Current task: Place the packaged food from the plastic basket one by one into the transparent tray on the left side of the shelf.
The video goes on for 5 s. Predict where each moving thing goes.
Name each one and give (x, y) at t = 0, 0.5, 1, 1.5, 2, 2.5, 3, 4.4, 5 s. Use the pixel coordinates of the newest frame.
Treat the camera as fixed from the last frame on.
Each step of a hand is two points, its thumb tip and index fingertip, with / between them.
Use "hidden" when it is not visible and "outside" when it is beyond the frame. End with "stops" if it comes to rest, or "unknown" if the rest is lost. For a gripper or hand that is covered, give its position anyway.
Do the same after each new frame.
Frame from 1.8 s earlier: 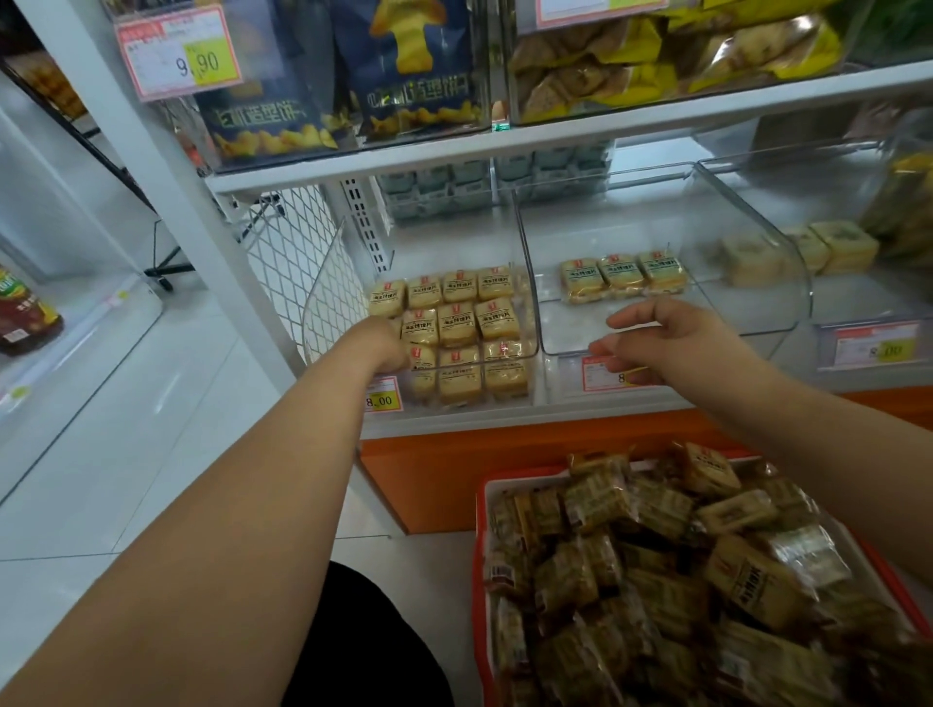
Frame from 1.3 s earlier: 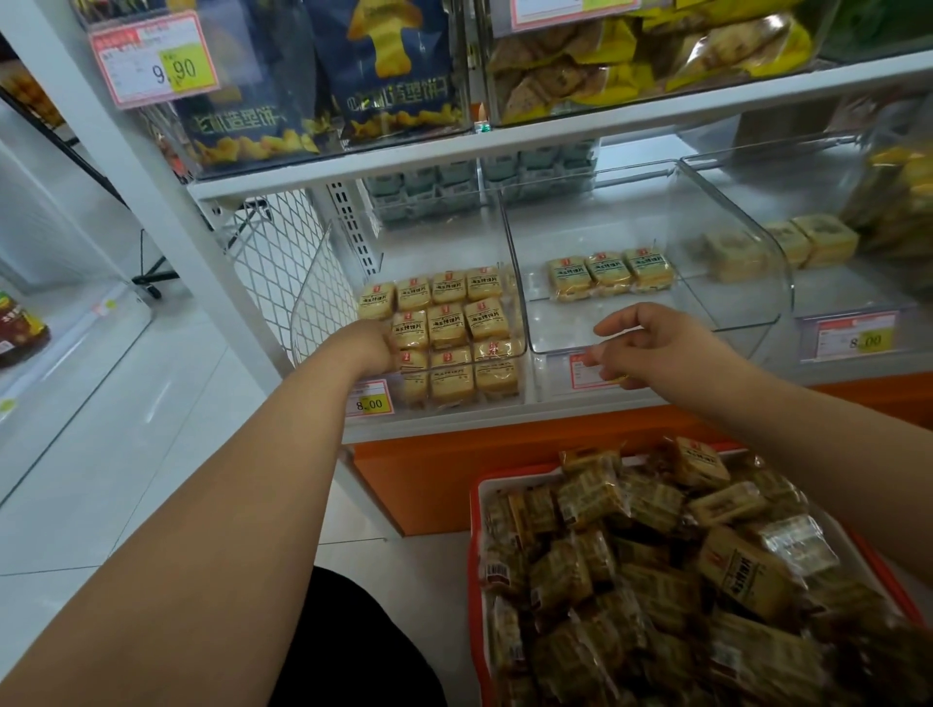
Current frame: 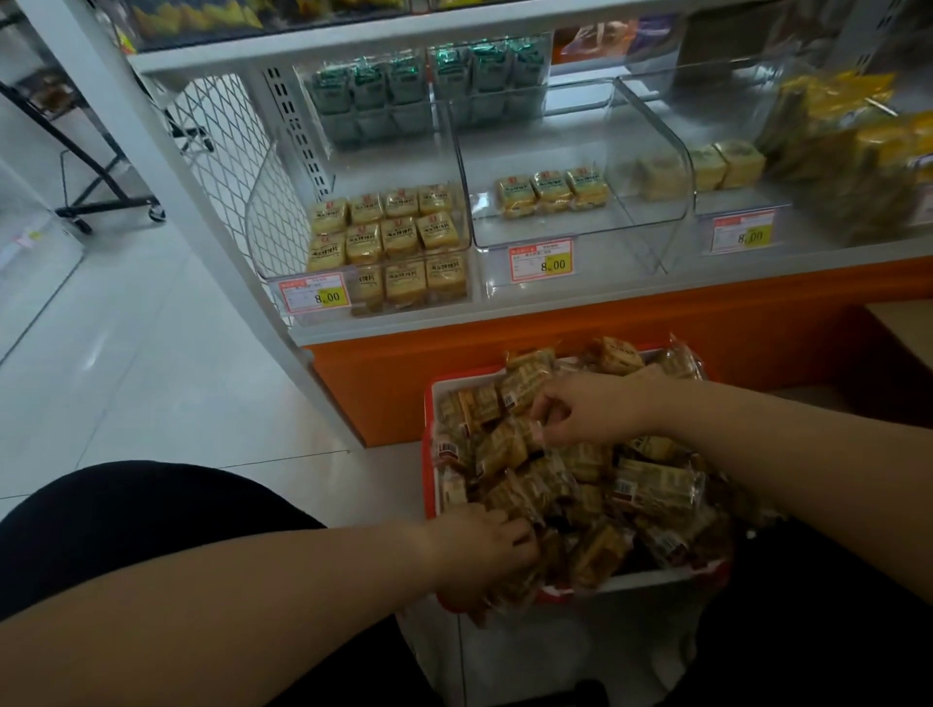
wrapped yellow cracker pack: (506, 445) (510, 394) (496, 256) (422, 198) (329, 252) hidden hidden hidden hidden
left hand: (490, 601)/(530, 539) (497, 415)/(510, 372) (481, 306)/(474, 287) (412, 216)/(402, 208) (306, 232)/(307, 207) (315, 263)/(310, 262) (335, 248)/(325, 266) (438, 231)/(434, 194) (441, 255)/(441, 218)
right hand: (527, 434)/(525, 417) (522, 369)/(517, 359) (510, 283)/(528, 236) (453, 254)/(472, 237) (490, 234)/(504, 222) (482, 253)/(493, 241) (479, 270)/(482, 270) (535, 219)/(534, 218) (544, 231)/(542, 225)

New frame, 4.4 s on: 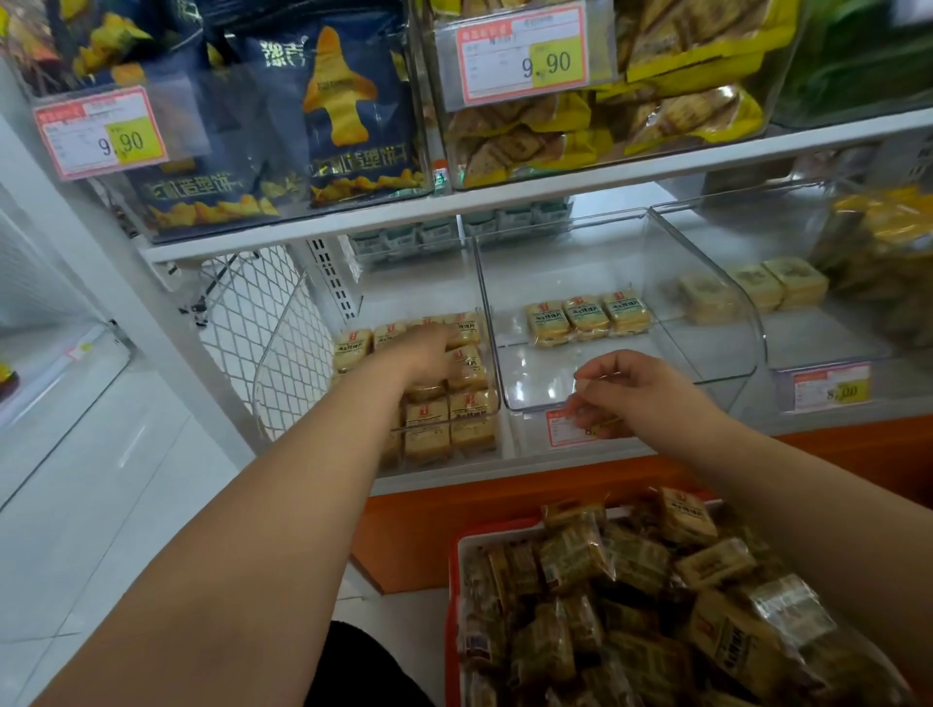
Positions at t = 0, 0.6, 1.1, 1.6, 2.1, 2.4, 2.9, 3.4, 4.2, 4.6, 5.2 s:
wrapped yellow cracker pack: (573, 555) (573, 555) (573, 555) (564, 557) (566, 495) (550, 433) (434, 308) (456, 321) stops
left hand: (464, 370)/(459, 327) (467, 393)/(467, 349) (479, 359)/(484, 341) (535, 460)/(543, 463) (552, 453)/(562, 441) (536, 425)/(528, 407) (429, 312)/(414, 311) (459, 343)/(452, 334) (457, 346)/(453, 323) (558, 618)/(569, 577) (569, 662)/(550, 637)
right hand: (575, 382)/(573, 379) (586, 395)/(583, 386) (609, 535)/(605, 520) (581, 574)/(559, 516) (580, 420)/(571, 469) (579, 397)/(562, 435) (560, 342)/(560, 356) (564, 378)/(564, 381) (592, 427)/(586, 424) (583, 603)/(582, 580) (572, 590)/(557, 565)

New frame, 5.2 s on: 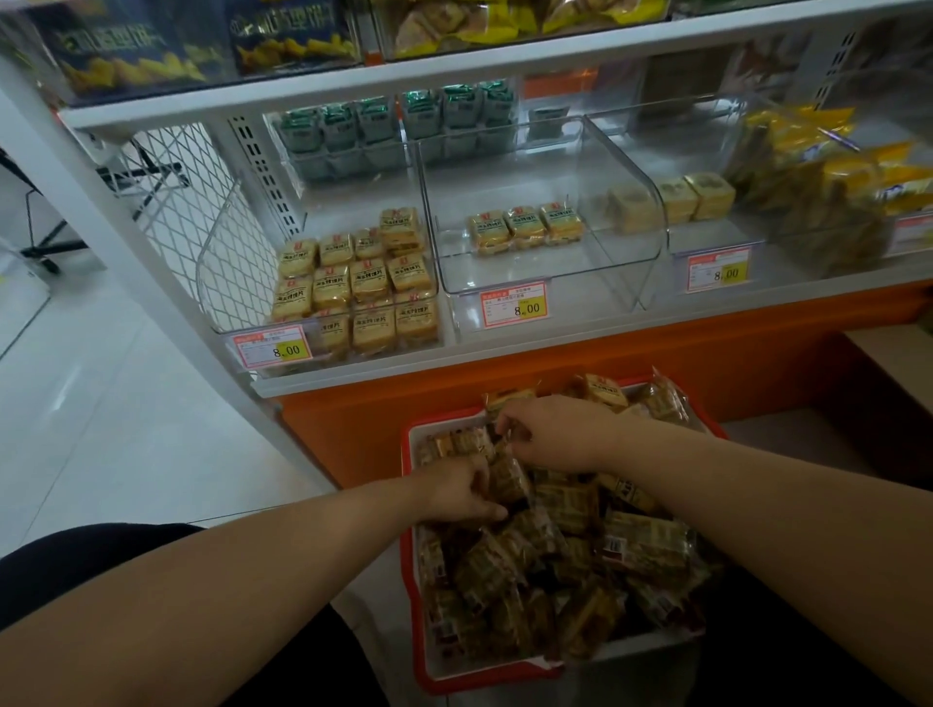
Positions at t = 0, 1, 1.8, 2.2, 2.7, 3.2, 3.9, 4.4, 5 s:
wrapped yellow cracker pack: hidden (443, 247) (359, 224) stops
wrapped yellow cracker pack: (509, 478) (509, 478) (509, 478) (509, 478) (509, 478) (509, 478) (507, 481) (491, 468) (488, 358)
left hand: (502, 507)/(487, 491) (428, 256)/(431, 229) (355, 238)/(355, 228) (383, 247)/(358, 244) (381, 239)/(365, 234) (441, 267)/(444, 261) (491, 505)/(528, 464) (483, 478)/(497, 436) (471, 400)/(483, 332)
right hand: (503, 442)/(492, 427) (503, 259)/(513, 246) (507, 303)/(498, 293) (509, 305)/(498, 295) (508, 298)/(496, 289) (522, 338)/(517, 329) (562, 475)/(566, 464) (552, 447)/(544, 432) (504, 360)/(499, 341)

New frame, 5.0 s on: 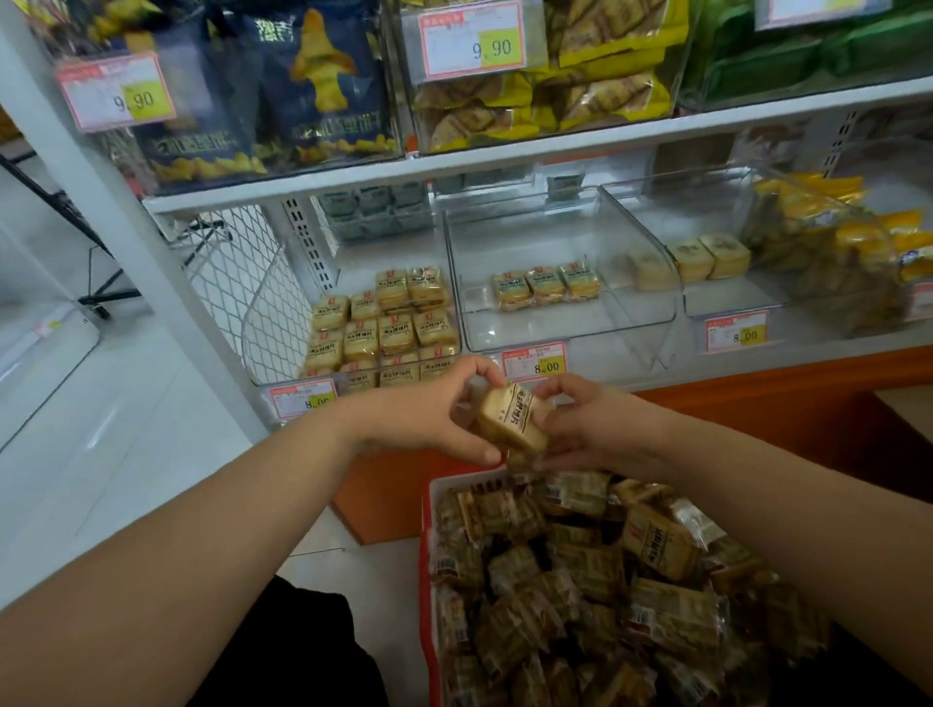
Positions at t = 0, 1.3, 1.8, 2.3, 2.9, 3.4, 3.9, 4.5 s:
wrapped yellow cracker pack: (512, 418) (347, 284) (360, 291) stops
wrapped yellow cracker pack: hidden hidden hidden (548, 589) (540, 616) (529, 489) (510, 425) (405, 333)
left hand: (496, 460)/(506, 392) (343, 288)/(333, 290) (366, 305)/(361, 309) (387, 324)/(384, 305) (547, 657)/(532, 568) (510, 509)/(520, 444) (518, 481)/(505, 364) (418, 377)/(409, 299)
right hand: (527, 420)/(522, 400) (508, 358)/(512, 344) (507, 360)/(512, 348) (533, 355)/(528, 330) (553, 605)/(559, 600) (548, 496)/(532, 490) (520, 389)/(518, 385) (462, 324)/(466, 310)

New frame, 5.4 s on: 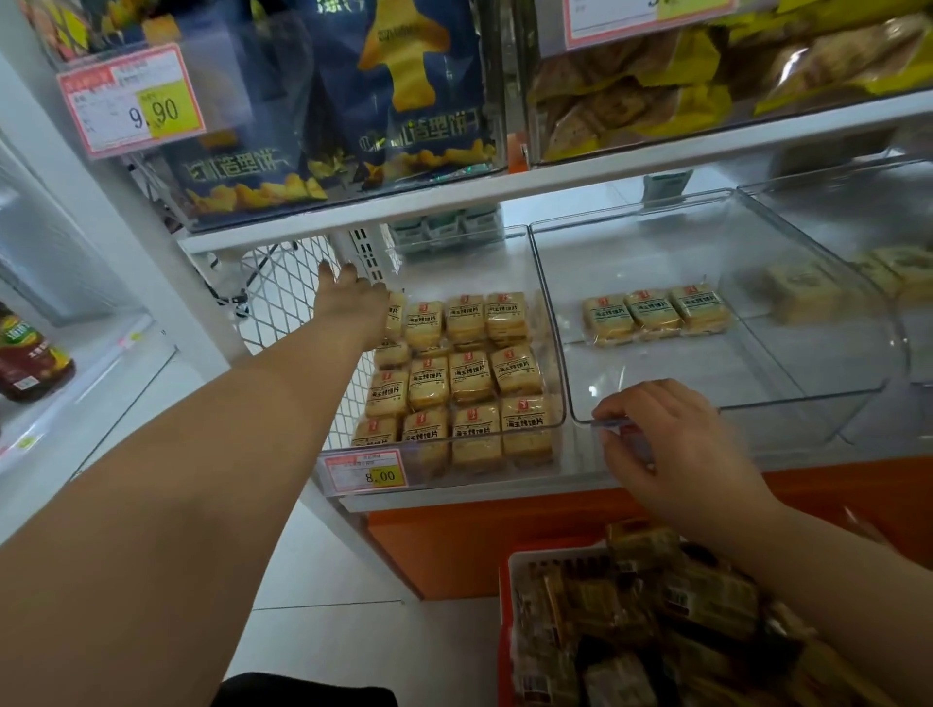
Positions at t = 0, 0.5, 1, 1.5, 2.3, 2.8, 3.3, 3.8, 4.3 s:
wrapped yellow cracker pack: outside outside outside outside outside outside outside (671, 703) (693, 597)
left hand: (382, 329)/(374, 290) (400, 358)/(393, 305) (403, 363)/(413, 297) (412, 357)/(431, 296) (474, 339)/(463, 298) (576, 422)/(560, 380) outside/(670, 683) (659, 692)/(674, 607) (670, 600)/(684, 511)
right hand: (604, 442)/(597, 422) (606, 442)/(599, 422) (608, 444)/(597, 423) (608, 451)/(596, 423) (603, 453)/(591, 420) (694, 490)/(677, 430) outside/(728, 680) (766, 682)/(741, 640) (718, 575)/(710, 545)

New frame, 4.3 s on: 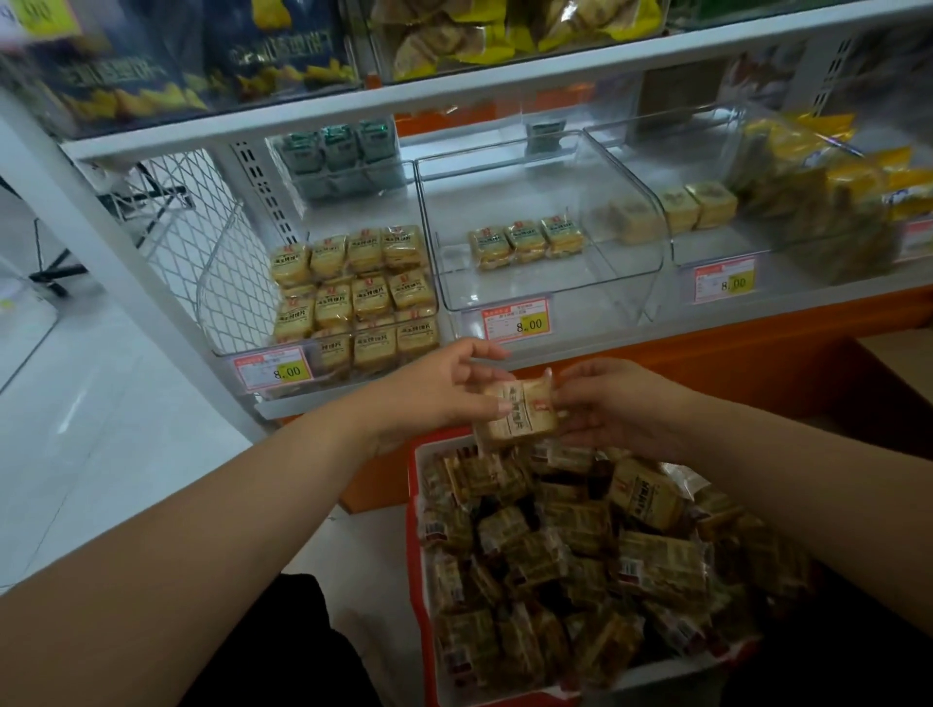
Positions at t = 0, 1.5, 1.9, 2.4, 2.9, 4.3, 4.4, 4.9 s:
wrapped yellow cracker pack: (519, 410) (516, 422) (477, 321) (376, 240) (413, 276) (403, 279) stops
wrapped yellow cracker pack: (646, 494) (646, 494) (646, 494) (646, 494) (646, 494) (646, 494) (646, 494) (606, 462)
left hand: (504, 414)/(517, 357) (489, 417)/(529, 372) (492, 381)/(479, 245) (394, 279)/(376, 202) (416, 305)/(423, 254) (551, 428)/(554, 398) (558, 457)/(558, 434) (567, 420)/(561, 393)
right hand: (543, 402)/(542, 388) (530, 404)/(495, 397) (492, 314)/(488, 315) (509, 249)/(516, 245) (518, 272)/(528, 256) (612, 464)/(639, 431) (628, 501)/(650, 466) (610, 468)/(618, 454)

